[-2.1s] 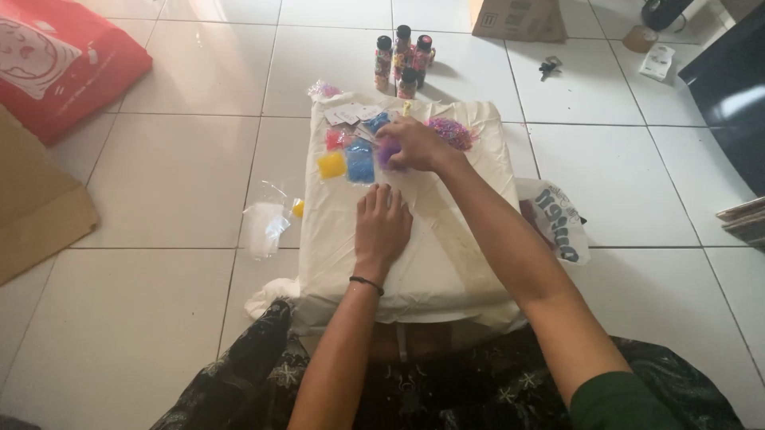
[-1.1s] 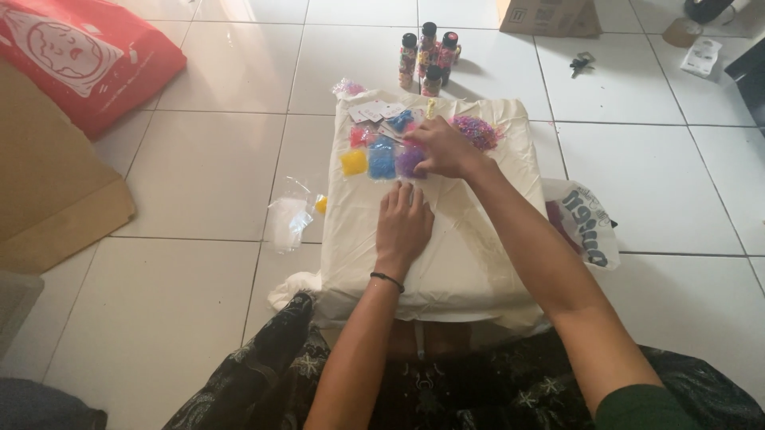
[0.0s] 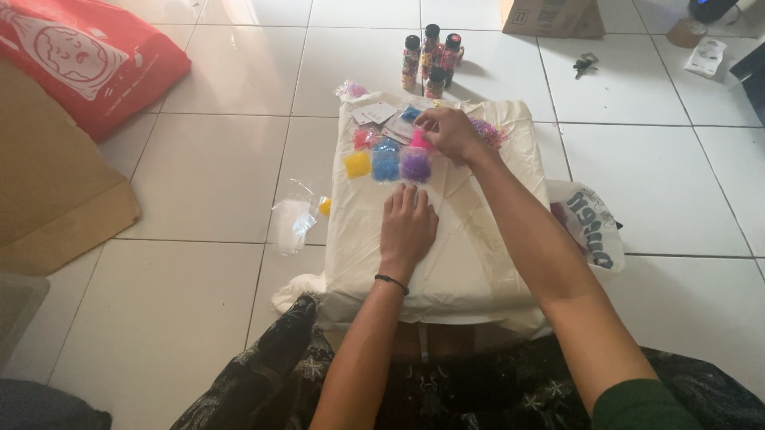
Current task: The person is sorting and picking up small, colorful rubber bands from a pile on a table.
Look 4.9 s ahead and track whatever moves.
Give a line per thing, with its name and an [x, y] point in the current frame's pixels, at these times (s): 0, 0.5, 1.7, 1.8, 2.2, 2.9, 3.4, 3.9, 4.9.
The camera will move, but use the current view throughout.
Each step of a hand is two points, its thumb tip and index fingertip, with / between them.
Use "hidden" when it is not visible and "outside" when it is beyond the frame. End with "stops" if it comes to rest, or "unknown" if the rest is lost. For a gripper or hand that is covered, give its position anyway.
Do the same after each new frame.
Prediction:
dark blue band packet with white label: [411, 115] [411, 115] [412, 132] [408, 147] [375, 157] [354, 174] stops
left hand: [430, 209]/[423, 194] [431, 208]/[425, 193] [432, 208]/[425, 195] [433, 206]/[426, 195] [429, 208]/[426, 191] [431, 211]/[425, 202] [431, 208]/[427, 191] [432, 208]/[427, 191] [415, 112]/[416, 113]
right hand: [425, 138]/[416, 124] [423, 108]/[421, 94] [423, 145]/[412, 122] [421, 159]/[406, 137] [387, 162]/[374, 144] [367, 178]/[362, 167] [409, 115]/[411, 95] [414, 137]/[418, 105] [421, 126]/[421, 74]

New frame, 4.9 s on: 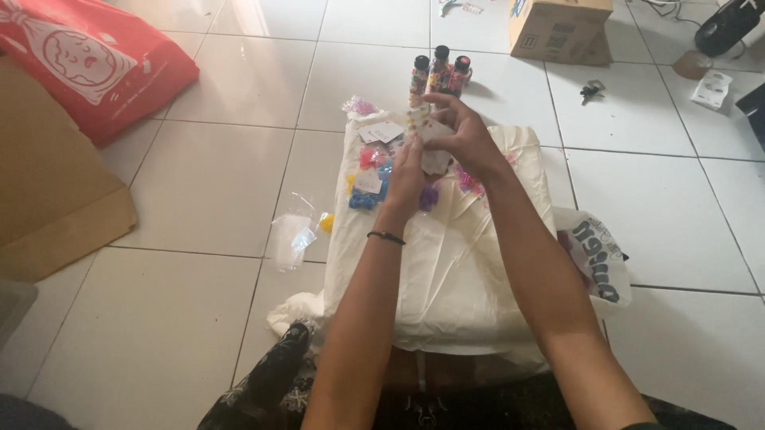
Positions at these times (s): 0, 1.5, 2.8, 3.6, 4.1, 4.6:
white card of dark hair clips: [433, 134] [397, 152] [381, 169] [389, 136] stops
white card of multicolored hair clips: [415, 123] [369, 150] [387, 150] [382, 131] [380, 119] [380, 111]
left hand: [419, 133]/[420, 133] [381, 162]/[390, 168] [384, 166]/[402, 177] [420, 197]/[450, 216] [415, 194]/[451, 206] [414, 194]/[450, 202]
right hand: [425, 148]/[427, 96] [427, 229]/[407, 199] [392, 151]/[389, 134] [393, 125]/[408, 112] [388, 116]/[397, 108] [389, 114]/[400, 107]

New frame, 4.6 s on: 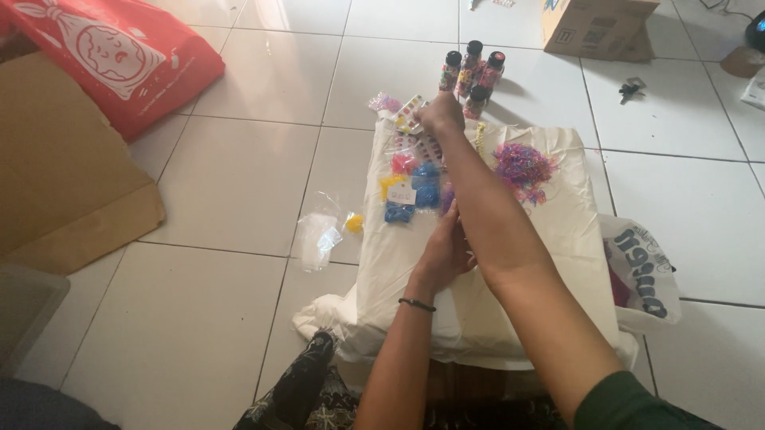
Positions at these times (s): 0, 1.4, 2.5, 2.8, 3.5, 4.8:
white card of multicolored hair clips: [410, 115] [411, 124] [399, 136] stops
left hand: [449, 205]/[484, 212] [458, 210]/[483, 240] [458, 209]/[476, 243] [472, 233]/[467, 260] stops
right hand: [420, 117]/[430, 110] [424, 129]/[431, 112] [432, 127]/[423, 99] [451, 198]/[464, 165] [443, 175]/[448, 152] [470, 176]/[460, 160]

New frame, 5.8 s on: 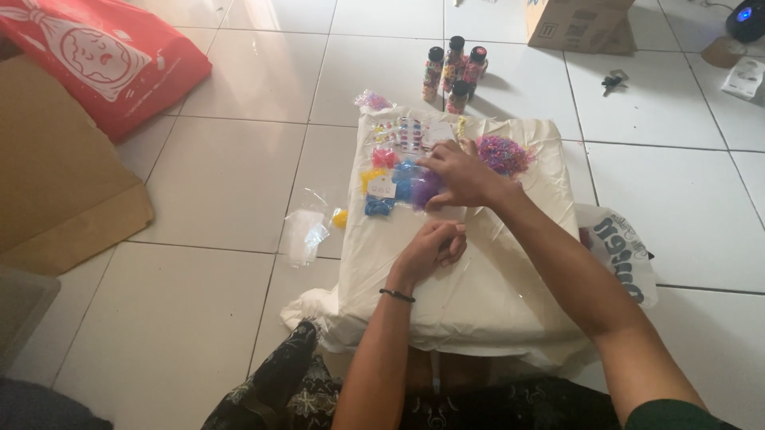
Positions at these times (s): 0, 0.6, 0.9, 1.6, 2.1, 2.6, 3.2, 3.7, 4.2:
dark blue band packet with white label: [380, 201] [375, 205] [386, 194] [391, 124] stops
pile of multicolored rubber bands: [502, 156] [502, 156] [502, 156] [512, 155] [519, 159] [504, 167] [508, 201] [484, 235] [484, 225]
left hand: [460, 229]/[454, 248] [458, 232]/[467, 240] [463, 233]/[455, 255] [449, 210]/[452, 233] [455, 215]/[451, 219] [458, 217]/[454, 223] [453, 214]/[452, 221] [445, 209]/[446, 220] [444, 206]/[444, 217]
right hand: [430, 209]/[419, 163] [376, 214]/[375, 171] [386, 214]/[379, 182] [487, 153]/[492, 127] [487, 189]/[494, 132] [478, 172]/[479, 160] [482, 206]/[478, 192] [467, 230]/[462, 211] [500, 183]/[490, 179]

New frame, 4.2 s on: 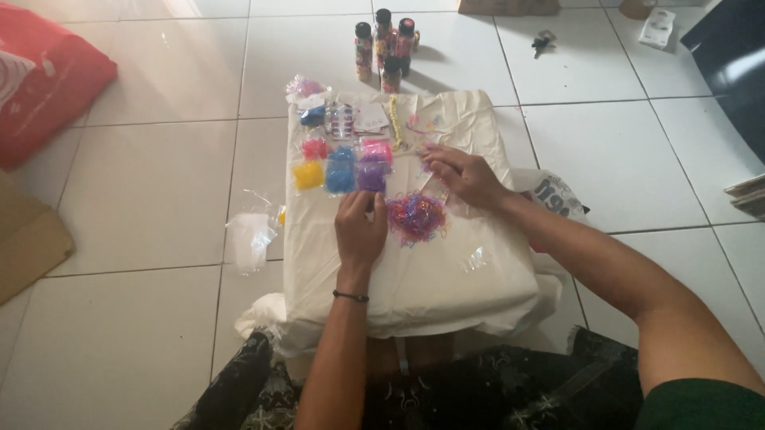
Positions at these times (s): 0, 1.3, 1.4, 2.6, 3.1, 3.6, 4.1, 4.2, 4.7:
empty clear plastic wrapper: [475, 256] [475, 256] [475, 256] [475, 256] [475, 256] [463, 262] [471, 232] [473, 222] [401, 203]
left hand: [378, 195]/[382, 206] [376, 195]/[382, 209] [376, 195]/[382, 210] [378, 195]/[382, 209] [379, 197]/[383, 210] [378, 195]/[381, 209] [372, 194]/[380, 206] [370, 192]/[377, 204] [391, 176]/[388, 167]
right hand: [433, 165]/[424, 161] [413, 119]/[406, 119] [411, 134]/[406, 135] [422, 207]/[412, 200] [418, 197]/[402, 188] [454, 249]/[476, 224] [485, 235]/[486, 220] [487, 228]/[482, 202] [456, 215]/[453, 198]

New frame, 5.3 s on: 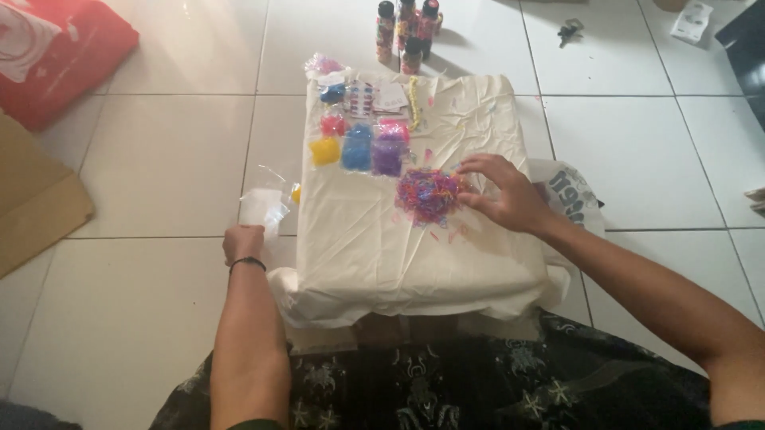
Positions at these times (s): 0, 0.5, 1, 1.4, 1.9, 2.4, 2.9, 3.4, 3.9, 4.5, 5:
pile of multicolored rubber bands: [429, 195] [418, 197] [423, 195] [425, 196] [425, 196] [425, 196] [425, 196] [425, 196] [406, 201] [412, 210] [428, 204]
small clump of multicolored rubber bands: hidden hidden hidden hidden hidden hidden [557, 165] [402, 190] hidden hidden hidden
left hand: [257, 230]/[256, 232] [316, 69]/[337, 68] [522, 244]/[532, 249] [403, 177]/[412, 177] [505, 222]/[529, 216] [369, 128]/[377, 135] [340, 153]/[351, 168] [349, 153]/[358, 171] [354, 155]/[360, 174] [390, 180]/[385, 171] [422, 209]/[422, 169]
right hand: [459, 201]/[458, 172] [422, 220]/[418, 180] [423, 209]/[420, 171] [541, 148]/[535, 154] [506, 193]/[519, 191] [542, 198]/[535, 195] [560, 163]/[555, 152] [416, 209]/[400, 194] [405, 230]/[394, 179] [391, 228]/[401, 169] [438, 176]/[423, 158]

